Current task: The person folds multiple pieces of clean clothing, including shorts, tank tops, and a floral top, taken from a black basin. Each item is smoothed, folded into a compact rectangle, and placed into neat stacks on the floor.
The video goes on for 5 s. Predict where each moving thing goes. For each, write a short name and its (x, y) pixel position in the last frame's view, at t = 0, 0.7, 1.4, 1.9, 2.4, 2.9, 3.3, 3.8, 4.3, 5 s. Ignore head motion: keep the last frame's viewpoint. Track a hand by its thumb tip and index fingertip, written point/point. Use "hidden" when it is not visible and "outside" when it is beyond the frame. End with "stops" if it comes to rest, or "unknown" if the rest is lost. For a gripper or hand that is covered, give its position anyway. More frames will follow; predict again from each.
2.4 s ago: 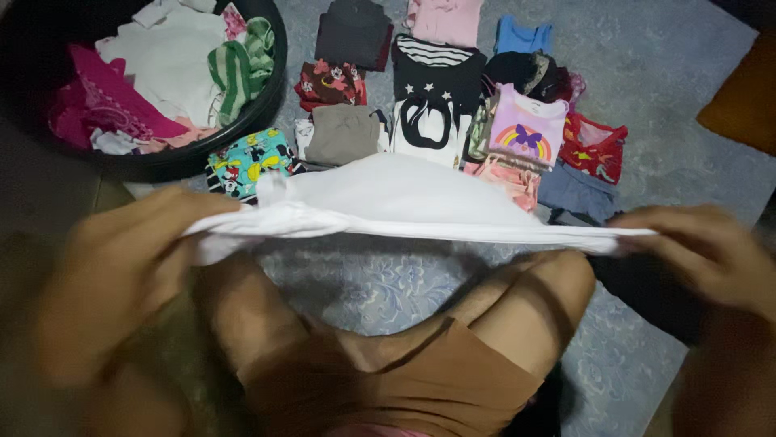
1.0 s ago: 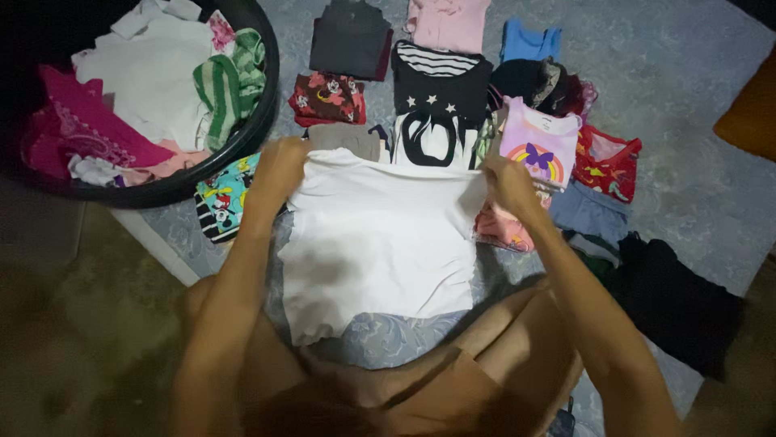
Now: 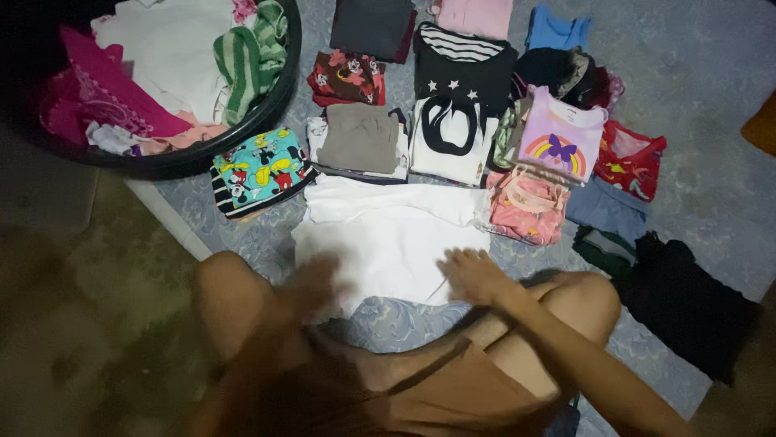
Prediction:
white ruffle-edged shirt: (393, 239) (388, 240) (393, 252) (394, 261) (400, 248) (391, 247) (399, 256) (406, 245) stops
left hand: (337, 284)/(334, 271) (339, 314)/(333, 301) (338, 306)/(337, 295) (323, 314)/(329, 307) (323, 258)/(333, 249) (309, 238)/(300, 222) (307, 216)/(323, 201) (309, 204)/(304, 207) (306, 201)/(306, 204) (308, 198)/(299, 209)
right hand: (450, 294)/(440, 258) (471, 300)/(465, 286) (488, 316)/(488, 310) (489, 302)/(484, 293) (486, 272)/(490, 263) (451, 254)/(451, 233) (370, 230)/(376, 232) (372, 221)/(378, 231) (367, 204)/(352, 204) (366, 203)/(348, 207)

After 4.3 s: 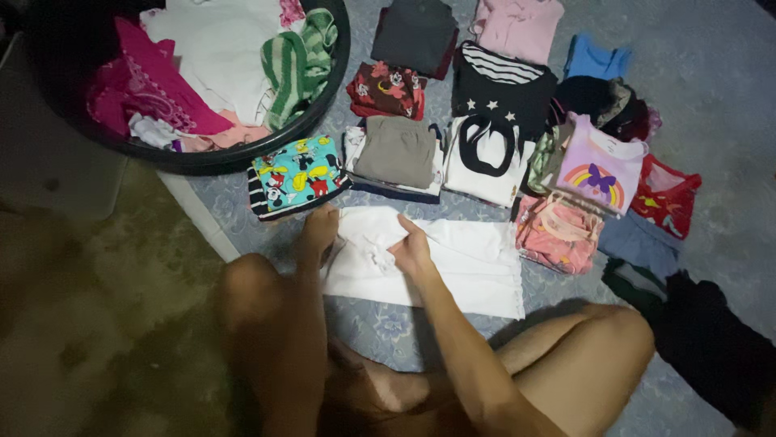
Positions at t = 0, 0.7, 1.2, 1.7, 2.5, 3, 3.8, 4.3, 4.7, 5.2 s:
white ruffle-edged shirt: (434, 260) (434, 259) (437, 260) (412, 259) (430, 260) (427, 259) (417, 258) (393, 251) (401, 253) (414, 258)
left hand: (335, 207)/(334, 210) (341, 205)/(331, 216) (344, 195)/(335, 199) (342, 214)/(320, 191) (385, 238)/(386, 231) (378, 255)/(382, 246) (515, 298)/(515, 286) (431, 296)/(419, 275) (458, 292)/(457, 279) (447, 306)/(440, 269)
right hand: (398, 216)/(383, 214) (396, 214)/(378, 217) (399, 215)/(377, 217) (455, 232)/(450, 234) (514, 242)/(511, 229) (511, 278)/(513, 266) (499, 254)/(511, 241) (457, 229)/(466, 226) (461, 238)/(467, 234) (453, 226)/(474, 204)

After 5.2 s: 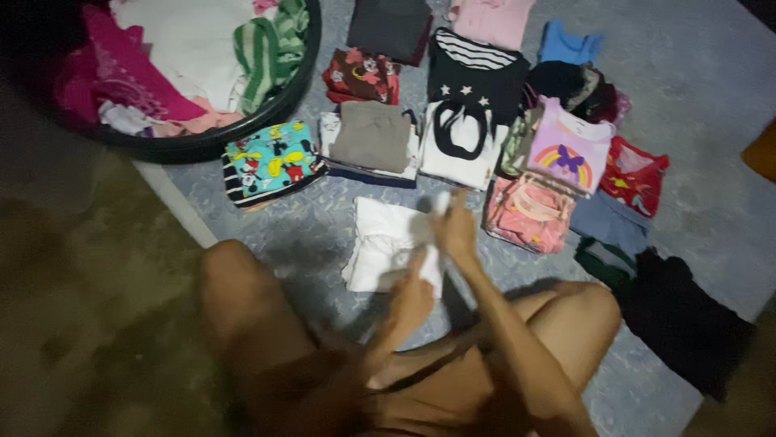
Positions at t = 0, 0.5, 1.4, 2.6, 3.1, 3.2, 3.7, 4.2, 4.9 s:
white ruffle-edged shirt: (394, 244) (389, 241) (398, 249) (406, 250) (403, 248) (406, 248) (469, 189) (468, 151) (466, 143)
left hand: (426, 289)/(420, 255) (350, 242)/(344, 239) (347, 207)/(343, 214) (384, 234)/(362, 240) (376, 239)/(363, 238) (378, 234)/(367, 230) (441, 170)/(430, 164) (447, 142)/(431, 124) (433, 183)/(437, 167)
right hand: (432, 213)/(452, 192) (380, 257)/(385, 240) (435, 234)/(431, 236) (434, 231)/(452, 235) (431, 242)/(431, 239) (436, 243)/(434, 240) (501, 203)/(499, 198) (494, 170)/(516, 148) (444, 177)/(445, 162)

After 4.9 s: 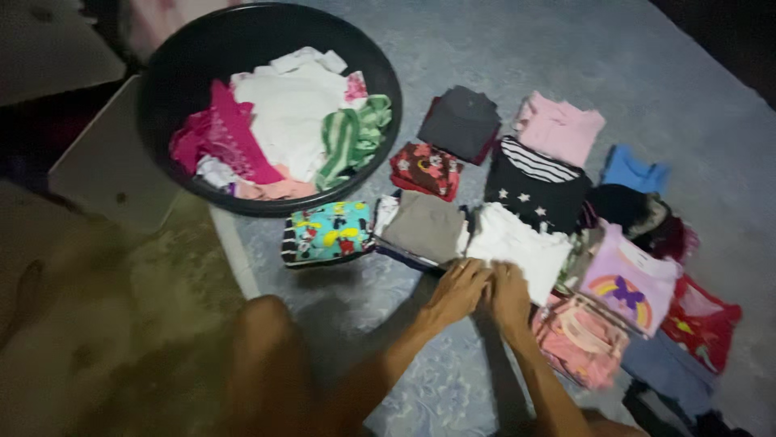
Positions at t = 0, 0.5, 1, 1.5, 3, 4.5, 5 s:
white tank top: (291, 115) (288, 114) (289, 103) (296, 112) (468, 286) (437, 351) (449, 343)
left hand: (478, 284)/(485, 268) (307, 166)/(301, 165) (309, 142)/(294, 136) (282, 64)/(265, 41) (393, 199)/(384, 186) (348, 257)/(348, 253) (366, 322)/(360, 307)
right hand: (490, 278)/(493, 264) (409, 310)/(405, 302) (394, 270)/(391, 264) (408, 273)/(405, 268) (625, 297)/(606, 295) (594, 339)/(592, 356) (532, 394)/(533, 399)

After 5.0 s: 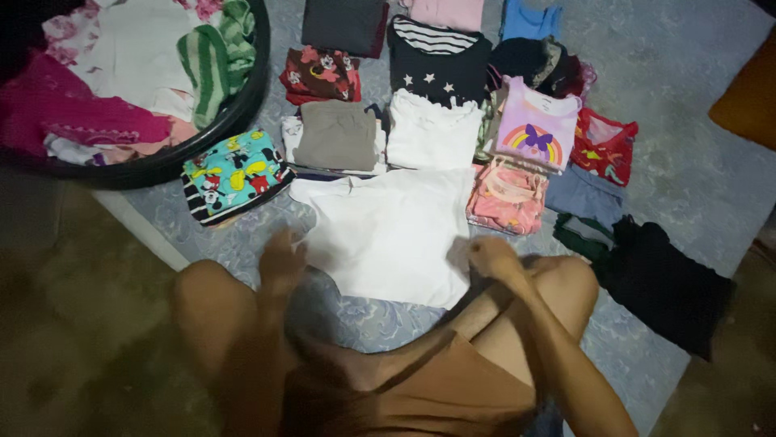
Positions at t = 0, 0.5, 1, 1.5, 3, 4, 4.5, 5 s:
white tank top: (388, 237) (380, 229) (386, 227) (379, 250) (381, 242) (382, 257) (384, 254) (388, 252)
left hand: (303, 245)/(293, 234) (344, 288)/(327, 282) (373, 292)/(356, 276) (337, 297)/(340, 291) (346, 220)/(339, 207) (354, 248)/(344, 223) (374, 240)/(356, 215) (394, 249)/(381, 221)
right hand: (471, 253)/(474, 257) (437, 308)/(433, 280) (468, 283)/(455, 268) (466, 303)/(465, 303) (446, 218)/(443, 205) (449, 244)/(464, 246) (449, 220)/(453, 214) (466, 236)/(482, 245)

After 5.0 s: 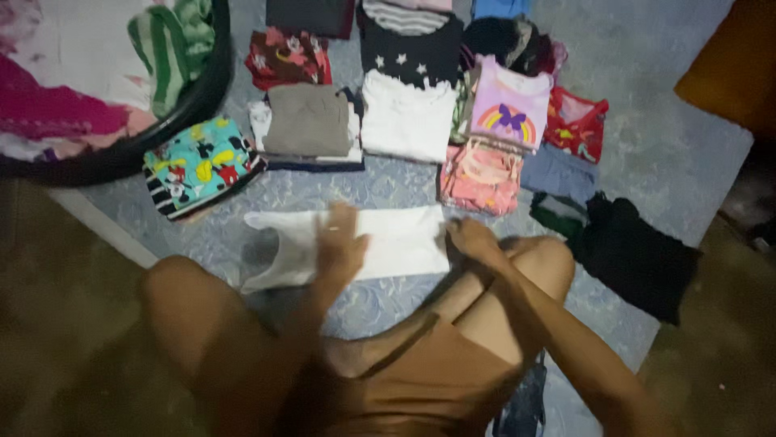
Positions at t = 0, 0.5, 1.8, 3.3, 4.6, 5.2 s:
white tank top: (366, 244) (343, 245) (317, 252) (328, 244) (339, 250) (356, 242)
left hand: (372, 241)/(357, 213) (390, 251)/(386, 229) (366, 226)/(352, 206) (388, 265)/(385, 248) (309, 237)/(325, 222) (317, 220)/(306, 214)
right hand: (444, 225)/(460, 233) (418, 229)/(432, 220) (390, 250)/(384, 235) (387, 220)/(393, 217) (326, 291)/(321, 261) (379, 233)/(378, 233)

